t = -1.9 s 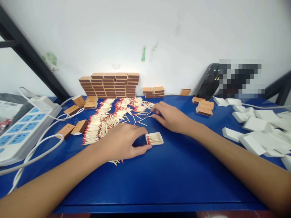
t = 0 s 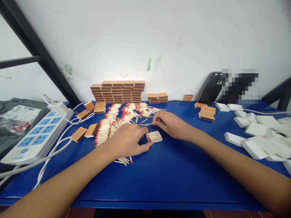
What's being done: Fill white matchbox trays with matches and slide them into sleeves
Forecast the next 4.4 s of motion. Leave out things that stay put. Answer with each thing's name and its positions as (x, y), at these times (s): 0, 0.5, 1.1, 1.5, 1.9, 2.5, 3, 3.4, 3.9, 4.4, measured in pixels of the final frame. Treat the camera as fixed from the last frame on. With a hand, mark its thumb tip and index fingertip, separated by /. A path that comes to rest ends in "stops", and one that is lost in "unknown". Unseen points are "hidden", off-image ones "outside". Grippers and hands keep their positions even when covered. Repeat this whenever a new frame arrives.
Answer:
white matchbox tray with matches: (155, 137) (158, 142) (152, 135) (163, 147) (161, 143) (152, 134) (166, 151) (167, 153) (164, 149) (163, 146)
red-tipped match: (146, 124) (145, 125) (150, 131) hidden hidden hidden hidden hidden hidden hidden
red-tipped match: hidden hidden hidden (146, 122) (149, 117) (152, 130) hidden hidden hidden hidden
left hand: (150, 144)/(145, 138) (152, 148)/(147, 143) (149, 140)/(144, 135) (157, 155)/(153, 148) (155, 150)/(152, 142) (150, 139)/(146, 133) (159, 157)/(157, 150) (161, 160)/(156, 152) (159, 156)/(154, 149) (157, 151)/(152, 144)
right hand: (152, 122)/(156, 125) (147, 125)/(150, 126) (155, 127)/(159, 130) (149, 121)/(151, 122) (154, 117)/(154, 117) (156, 127)/(157, 129) (147, 128)/(147, 129) (146, 127)/(139, 123) (146, 125)/(142, 121) (146, 125)/(141, 120)

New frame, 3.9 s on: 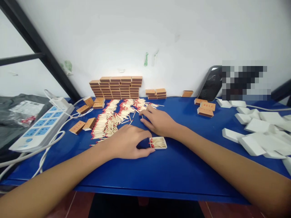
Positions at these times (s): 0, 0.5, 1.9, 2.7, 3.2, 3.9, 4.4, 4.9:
white matchbox tray with matches: (158, 143) (157, 140) (149, 130) (149, 130) (144, 120) (149, 128) stops
left hand: (153, 149)/(149, 142) (151, 145)/(147, 138) (145, 135)/(141, 130) (145, 135)/(142, 129) (141, 125)/(136, 121) (145, 134)/(142, 128) (145, 133)/(142, 128) (145, 128)/(142, 128)
right hand: (142, 120)/(139, 116) (142, 120)/(138, 115) (156, 117)/(159, 121) (152, 117)/(151, 116) (151, 115)/(149, 116) (151, 121)/(151, 124) (150, 123)/(150, 123) (148, 125)/(148, 127)

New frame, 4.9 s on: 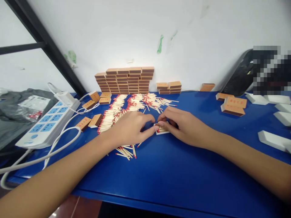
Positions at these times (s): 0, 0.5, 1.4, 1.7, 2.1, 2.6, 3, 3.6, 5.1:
white matchbox tray with matches: (162, 128) (161, 128) (163, 129) (160, 131) (161, 131) (161, 130) (161, 128) (160, 128) (157, 124)
left hand: (156, 127)/(152, 127) (155, 127)/(151, 127) (156, 129)/(152, 130) (154, 127)/(150, 129) (155, 128)/(152, 130) (161, 136)/(151, 130) (160, 133)/(152, 130) (161, 128)/(151, 127) (155, 128)/(152, 122)
right hand: (160, 124)/(159, 125) (159, 126)/(159, 127) (160, 124)/(160, 128) (160, 125)/(157, 131) (158, 129)/(158, 131) (159, 128)/(159, 130) (165, 125)/(162, 125) (160, 131)/(164, 132) (181, 110)/(181, 106)

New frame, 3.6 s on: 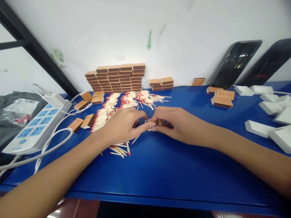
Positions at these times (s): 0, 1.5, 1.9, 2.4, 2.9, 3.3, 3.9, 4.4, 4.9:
white matchbox tray with matches: (153, 124) (150, 120) (152, 125) (152, 123) (148, 117) (147, 114) (147, 109) (146, 103) (146, 106)
orange matchbox sleeve: (225, 96) (225, 96) (219, 92) (208, 88) (171, 104) (175, 104) (167, 96) (163, 95) (162, 99)
left hand: (153, 124)/(145, 124) (148, 124)/(145, 119) (151, 127)/(148, 122) (152, 127)/(148, 120) (148, 120)/(144, 115) (148, 120)/(143, 115) (147, 114)/(142, 108) (147, 112)/(143, 103) (145, 111)/(141, 102)
right hand: (152, 126)/(156, 127) (173, 105)/(173, 100) (212, 91)/(219, 90) (201, 93)/(203, 90) (175, 107)/(166, 100) (173, 107)/(170, 101) (167, 96)/(166, 88) (164, 105)/(161, 91) (162, 107)/(160, 93)

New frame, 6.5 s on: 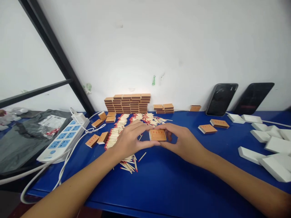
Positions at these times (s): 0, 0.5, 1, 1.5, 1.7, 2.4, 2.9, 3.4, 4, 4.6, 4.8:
orange matchbox sleeve: (158, 135) (122, 111) (108, 107) (105, 96) stops
left hand: (159, 146)/(155, 130) (122, 113)/(118, 107) (108, 109)/(106, 106) (108, 96)/(104, 95) (105, 94)/(102, 95) (108, 98)/(105, 97) (108, 99)/(105, 102) (111, 113)/(100, 114) (110, 117)/(102, 117) (115, 120)/(106, 121) (115, 118)/(106, 120)
right hand: (157, 141)/(154, 131) (166, 128)/(161, 121) (166, 129)/(164, 129) (164, 132)/(162, 134) (163, 132)/(161, 135) (149, 110)/(149, 101) (152, 104)/(151, 101) (159, 111)/(153, 107) (162, 109)/(159, 107) (163, 105)/(160, 105) (165, 104)/(164, 104)

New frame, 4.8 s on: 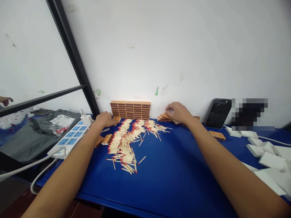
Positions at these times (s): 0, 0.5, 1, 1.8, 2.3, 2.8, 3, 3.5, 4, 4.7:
empty white matchbox tray: (250, 168) (250, 168) (250, 168) (250, 168) (250, 168) (250, 168) (250, 168) (247, 165) (202, 131) (160, 138)
left hand: (119, 121)/(110, 123) (118, 119)/(111, 120) (116, 119)/(109, 119) (116, 113)/(109, 113) (118, 112)/(112, 112) (137, 117)/(131, 120) (143, 121)/(136, 124) (146, 120)/(139, 125) (147, 122)/(142, 125) (159, 141)/(162, 131)
right hand: (166, 111)/(166, 112) (165, 119)/(164, 114) (162, 119)/(163, 118) (163, 122)/(166, 119) (173, 109)/(174, 106) (232, 123)/(233, 127) (234, 133)/(237, 135) (238, 165)/(238, 159) (198, 131)/(197, 128) (160, 125)/(160, 141)

